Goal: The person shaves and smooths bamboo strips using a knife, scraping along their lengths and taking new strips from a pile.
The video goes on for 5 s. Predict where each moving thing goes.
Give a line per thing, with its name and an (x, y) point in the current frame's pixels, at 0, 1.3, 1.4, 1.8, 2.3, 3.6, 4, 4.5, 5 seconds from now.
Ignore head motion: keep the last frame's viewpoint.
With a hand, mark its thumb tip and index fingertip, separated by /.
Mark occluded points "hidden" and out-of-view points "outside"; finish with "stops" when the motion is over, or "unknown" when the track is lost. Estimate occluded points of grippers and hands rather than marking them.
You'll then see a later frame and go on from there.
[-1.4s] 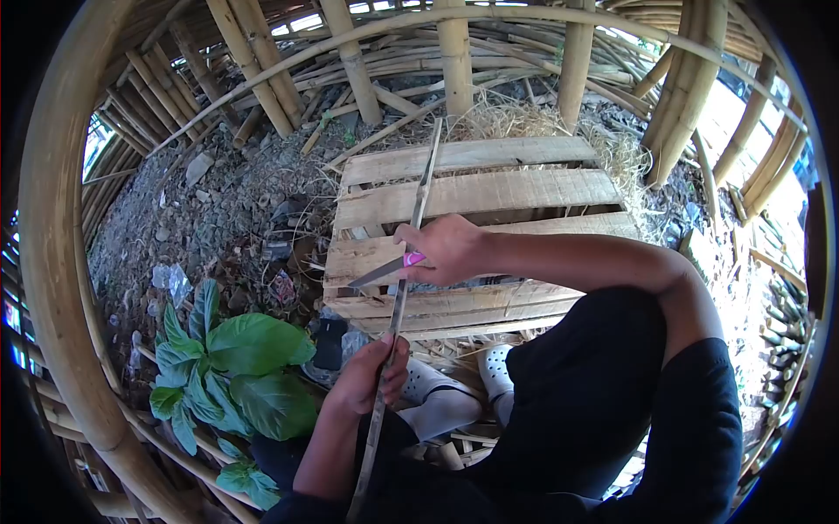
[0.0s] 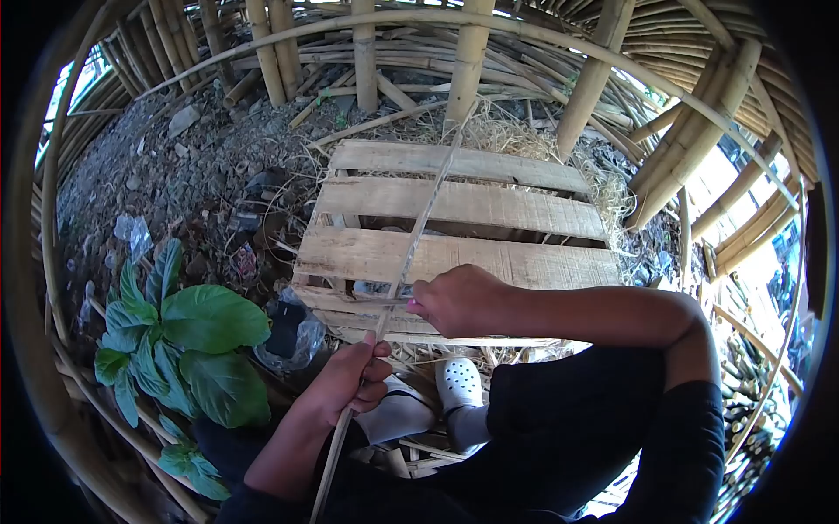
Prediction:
knife with pink handle: (400, 303) (420, 259) (418, 281) (433, 254) (452, 212) (506, 163) (441, 252) (413, 318) (433, 282)
long thin bamboo strip: (388, 308) (397, 315) (403, 311) (405, 308) (403, 308) (411, 298) (415, 290) (416, 295) (422, 311)
left hand: (372, 334)/(380, 355) (380, 344)/(391, 368) (385, 353)/(396, 378) (384, 347)/(394, 372) (382, 347)/(392, 373) (381, 347)/(388, 373) (383, 345)/(390, 371) (389, 345)/(398, 372) (399, 360)/(406, 386)
right hand: (412, 311)/(431, 300) (434, 263)/(449, 258) (437, 282)/(455, 273) (445, 262)/(460, 254) (463, 218)/(481, 221) (517, 179)/(522, 180) (455, 258)/(467, 256) (432, 318)/(450, 308) (446, 282)/(460, 281)

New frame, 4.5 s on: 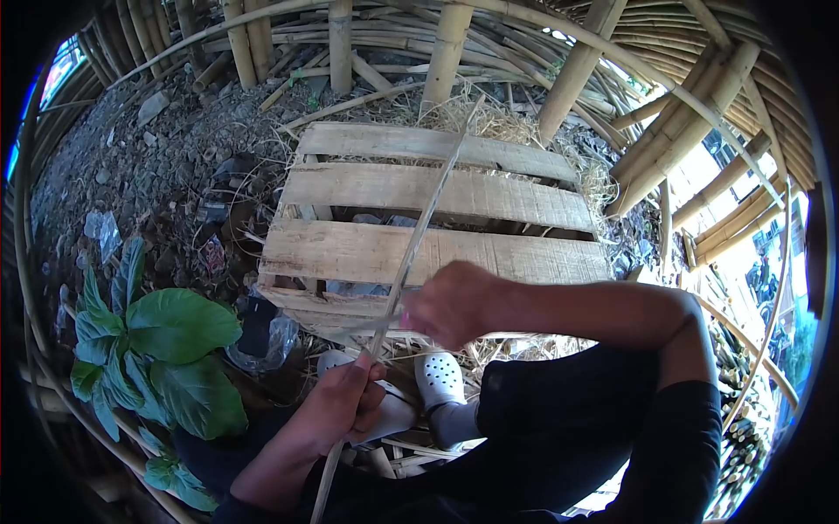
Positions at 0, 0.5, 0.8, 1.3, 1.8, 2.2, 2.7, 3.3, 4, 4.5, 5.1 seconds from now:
knife with pink handle: (391, 321) (412, 280) (416, 290) (400, 297) (404, 277) (402, 282) (420, 251) (419, 251) (434, 228) (415, 245) (391, 271)
long thin bamboo strip: (393, 297) (401, 317) (393, 320) (380, 311) (387, 311) (387, 313) (392, 315) (391, 313) (396, 308) (385, 299) (375, 307)
left hand: (366, 354)/(377, 383) (378, 372)/(386, 399) (371, 370)/(380, 398) (362, 359)/(374, 383) (369, 358)/(379, 387) (367, 362)/(379, 390) (373, 364)/(383, 394) (370, 365)/(381, 393) (369, 367)/(380, 395) (365, 348)/(377, 374) (356, 356)/(369, 380)
right hand: (412, 321)/(431, 308) (426, 281)/(441, 278) (427, 301)/(443, 292) (416, 308)/(437, 299) (416, 273)/(442, 265) (413, 287)/(435, 281) (426, 250)/(457, 250) (425, 255)/(454, 252) (443, 229)/(462, 229) (429, 248)/(455, 243) (402, 272)/(434, 265)

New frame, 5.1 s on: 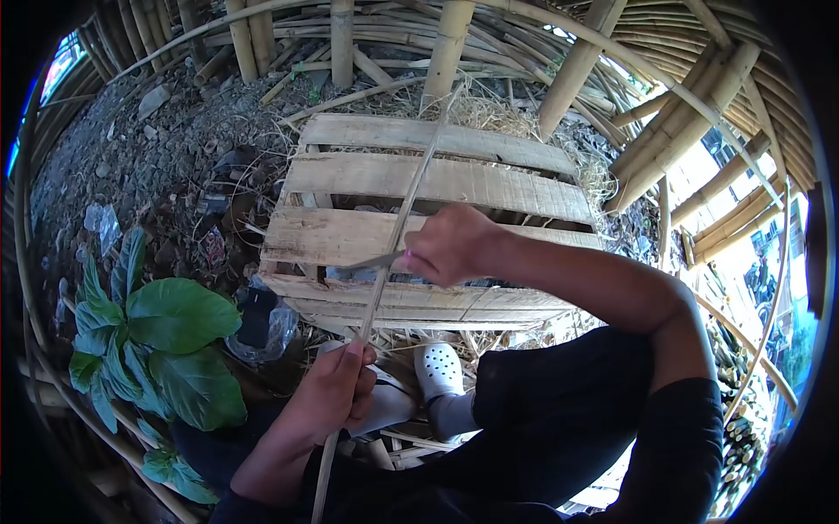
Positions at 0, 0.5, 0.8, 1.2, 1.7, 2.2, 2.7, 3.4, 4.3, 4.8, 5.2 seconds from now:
knife with pink handle: (392, 258) (431, 180) (463, 157) (420, 206) (417, 213) (370, 257) (383, 217) (355, 278) (366, 275) (348, 271) (377, 213)
long thin bamboo strip: (376, 292) (374, 289) (374, 292) (386, 281) (389, 279) (381, 291) (376, 280) (344, 281) (365, 309) (300, 290) (306, 294)
left hand: (357, 341)/(370, 366) (350, 344)/(362, 370) (346, 350)/(357, 379) (355, 347)/(367, 373) (357, 351)/(364, 381) (351, 329)/(372, 355) (357, 335)/(366, 359) (328, 314)/(344, 340) (353, 333)/(353, 352) (291, 312)/(297, 335) (294, 322)/(291, 338)
right hand: (403, 259)/(435, 253) (432, 190)/(469, 203) (465, 159)/(489, 169) (425, 205)/(457, 213) (414, 223)/(458, 238) (381, 272)/(414, 288) (377, 240)/(408, 265) (365, 276)/(395, 290) (379, 257)/(411, 266) (359, 265)/(394, 267) (404, 233)/(416, 230)

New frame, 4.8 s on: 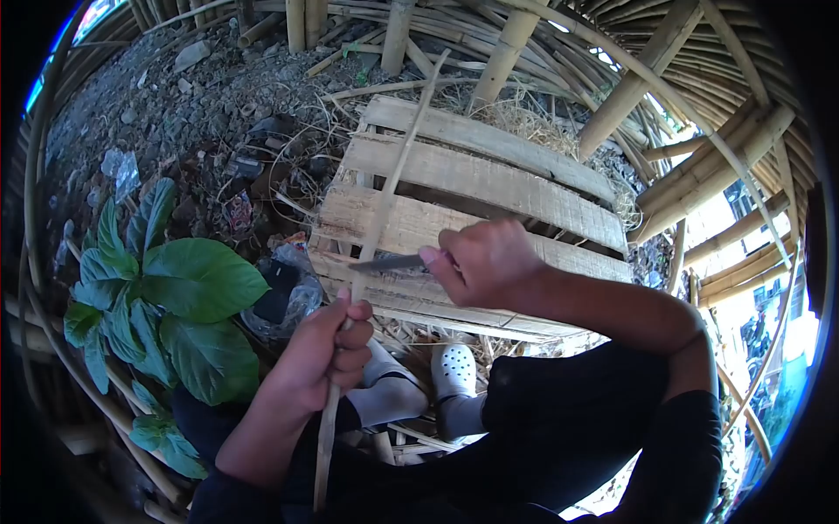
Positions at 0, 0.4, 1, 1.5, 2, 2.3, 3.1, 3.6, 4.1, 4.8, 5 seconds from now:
knife with pink handle: (414, 261) (460, 208) (353, 315) (354, 310) (360, 310) (364, 313) (392, 264) (426, 215) (441, 202) (440, 190) (441, 192)
long thin bamboo strip: (362, 272) (368, 278) (387, 275) (390, 263) (390, 266) stops
left hand: (347, 295)/(353, 320) (348, 305)/(346, 323) (333, 353)/(331, 373) (329, 344)/(329, 368) (329, 345)/(332, 371) (333, 350)/(329, 368) (334, 343)/(336, 374) (334, 342)/(335, 369) stops
right hand: (430, 257)/(460, 264) (484, 232)/(492, 231) (378, 327)/(402, 314) (388, 311)/(405, 296) (399, 314)/(409, 301) (414, 302)/(419, 287) (432, 279)/(424, 260) (441, 238)/(449, 229) (458, 236)/(460, 227) (455, 218)/(463, 212) (452, 217)/(464, 212)

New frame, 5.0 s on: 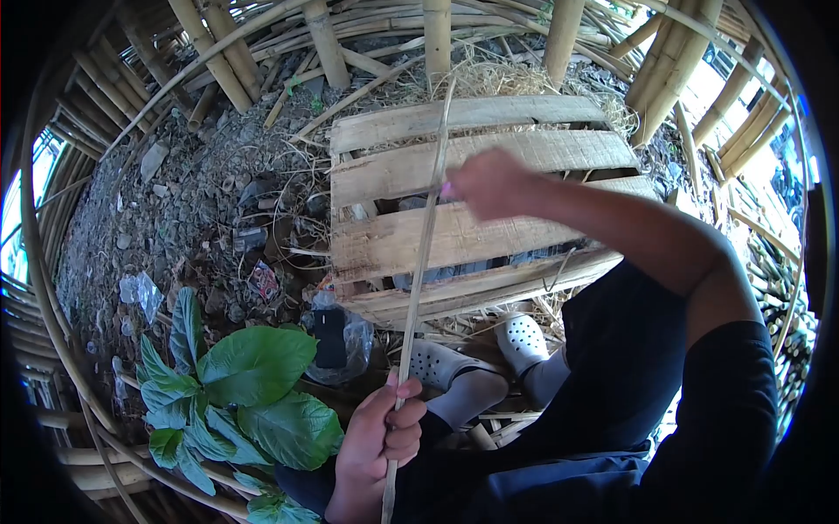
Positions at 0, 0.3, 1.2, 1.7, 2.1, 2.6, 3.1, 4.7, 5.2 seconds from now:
knife with pink handle: (434, 191) (437, 186) (440, 172) (407, 233) (411, 185) (404, 312) (423, 322) hidden hidden
long thin bamboo strip: (416, 292) (419, 295) (407, 288) (412, 297) (415, 267) (403, 275) (426, 298) hidden hidden
left hand: (393, 376)/(401, 397) (397, 378)/(402, 398) (385, 372)/(391, 391) (382, 374)/(410, 391) (406, 390)/(431, 390) (391, 364)/(402, 388) (408, 368)/(410, 390) unknown
right hand: (455, 211)/(464, 200) (456, 200)/(466, 195) (442, 182)/(481, 194) (407, 257)/(440, 266) (408, 222)/(446, 232) (411, 322)/(455, 317) (445, 307)/(472, 295) unknown

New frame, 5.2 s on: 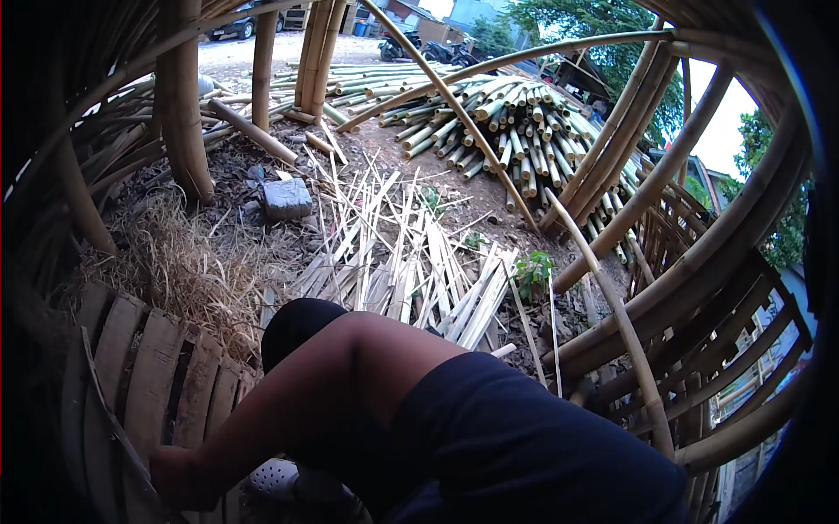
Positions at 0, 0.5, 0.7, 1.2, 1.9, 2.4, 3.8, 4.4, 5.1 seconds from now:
knife with pink handle: hidden hidden hidden (150, 466) (154, 467) (169, 488) (157, 461) (127, 418) hidden
long thin bamboo strip: hidden hidden (148, 468) (181, 512) outside outside outside outside outside

